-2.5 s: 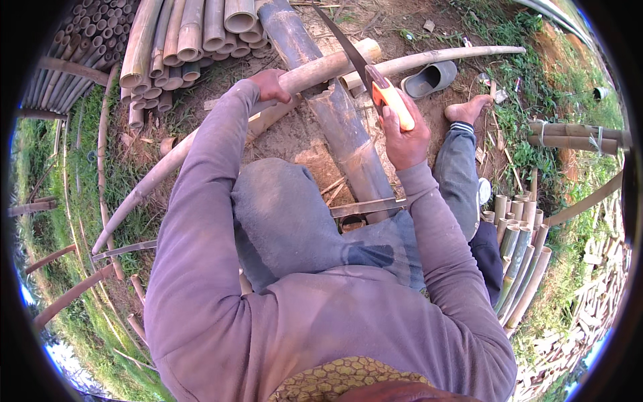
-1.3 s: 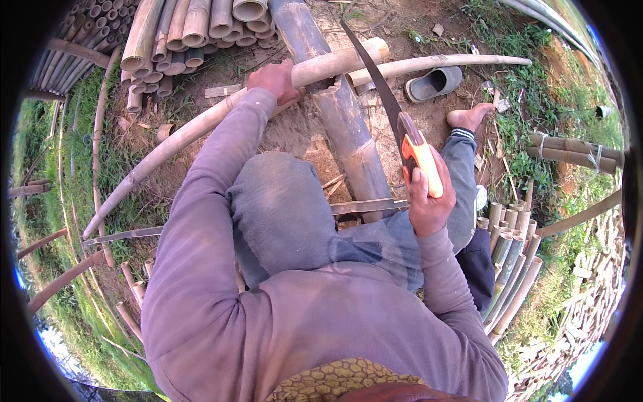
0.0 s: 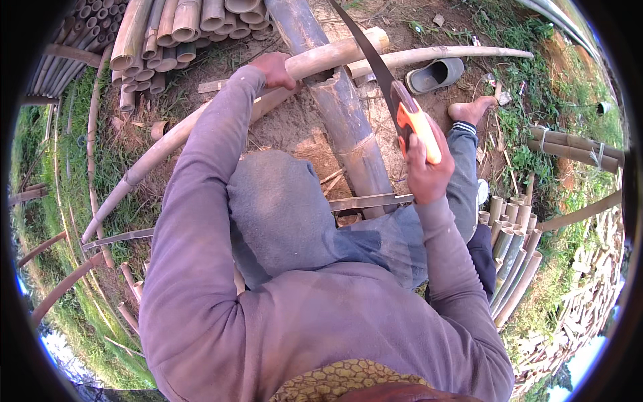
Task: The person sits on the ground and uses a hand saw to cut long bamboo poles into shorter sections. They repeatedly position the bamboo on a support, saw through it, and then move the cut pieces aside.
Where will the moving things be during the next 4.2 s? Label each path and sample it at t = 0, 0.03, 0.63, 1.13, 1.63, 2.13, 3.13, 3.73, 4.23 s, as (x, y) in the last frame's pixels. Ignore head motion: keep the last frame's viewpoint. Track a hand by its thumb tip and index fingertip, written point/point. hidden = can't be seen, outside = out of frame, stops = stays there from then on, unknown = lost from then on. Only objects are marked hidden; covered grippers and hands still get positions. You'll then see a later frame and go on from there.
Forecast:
hand saw with orange handle: (388, 82) (381, 62) (372, 46) (400, 107) (390, 91) (386, 77) (406, 107) (401, 114) (400, 97)
thick tan bamboo pole: (201, 118) (200, 114) (196, 117) (203, 114) (198, 114) (198, 113) (206, 114) (195, 117) (177, 133)
left hand: (291, 86)/(293, 69) (293, 86)/(296, 68) (290, 82)/(293, 68) (292, 81)/(281, 60) (286, 84)/(280, 62) (285, 84)/(284, 62) (288, 88)/(282, 52) (228, 149)/(227, 155) (167, 135)/(173, 133)
right hand: (413, 133)/(422, 112) (404, 109)/(413, 90) (392, 85)/(402, 68) (429, 174)/(440, 151) (419, 148)/(431, 124) (413, 127)/(422, 106) (395, 152)/(410, 137) (400, 154)/(408, 142) (352, 68)/(347, 29)

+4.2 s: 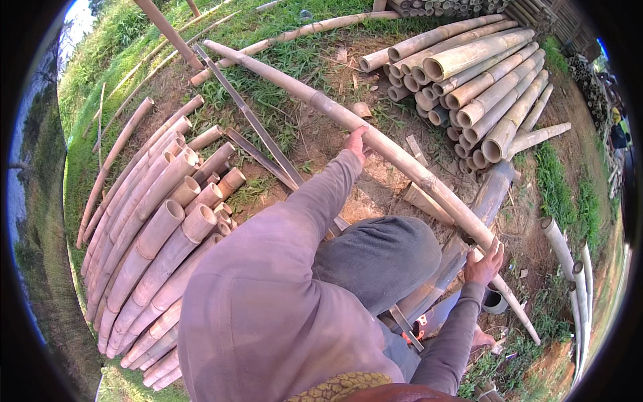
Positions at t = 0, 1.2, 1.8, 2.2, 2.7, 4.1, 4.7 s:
thick tan bamboo pole: (370, 136) (521, 178) (502, 93) (503, 101) stops
slender pale bamboo pole: (504, 291) (504, 291) (504, 291) (504, 291) (504, 291) (504, 280) (501, 272)
left hand: (365, 125)/(362, 127) (511, 161)/(504, 145) (328, 164)/(322, 156) (367, 174)/(367, 167) (406, 221)/(405, 214) (426, 182)/(445, 172) (359, 177)/(371, 165)
right hand: (473, 253)/(498, 236) (444, 291)/(456, 275) (470, 121)/(474, 123) (458, 172)/(477, 165) (435, 313)/(441, 323) (450, 310)/(454, 314) (462, 255)/(463, 259)

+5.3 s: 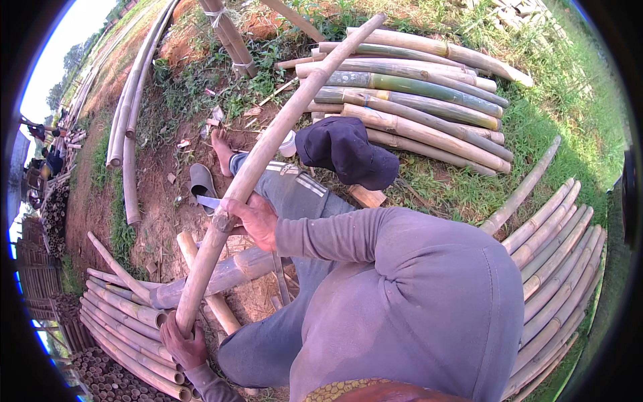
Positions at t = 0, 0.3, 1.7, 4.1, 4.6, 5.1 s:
slender pale bamboo pole: (259, 159) (313, 94) hidden hidden hidden hidden
left hand: (195, 330)/(170, 315) (196, 290)/(161, 269) (298, 346)/(295, 347) unknown
right hand: (222, 200)/(223, 199) (326, 75)/(317, 79) (278, 237)/(264, 224) (144, 220)/(114, 194) (229, 224)/(236, 216) (118, 154)/(131, 150)

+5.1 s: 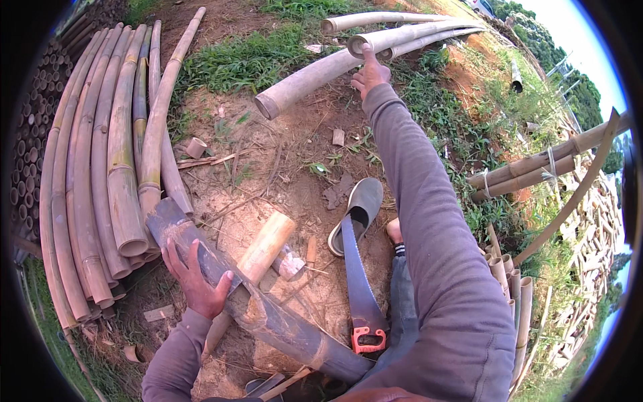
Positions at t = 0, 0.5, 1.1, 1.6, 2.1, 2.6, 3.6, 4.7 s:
long pale bamboo pole: (417, 32) (422, 38) (432, 39) (432, 39) (441, 41) (477, 113) (478, 100) (492, 168)
left hand: (227, 275)/(194, 243) (226, 281)/(194, 251) (212, 274)/(188, 247) (202, 256)/(172, 235) (202, 261)/(177, 235) (201, 251)/(177, 228) (199, 248)/(178, 226) (362, 308)/(342, 280)
right hand: (362, 45)/(364, 62) (391, 42)/(384, 49) (419, 111)/(410, 121) (396, 63)/(380, 81) (414, 37)/(406, 43) (456, 166)/(449, 170) (453, 153)/(436, 141) (329, 336)/(298, 313)

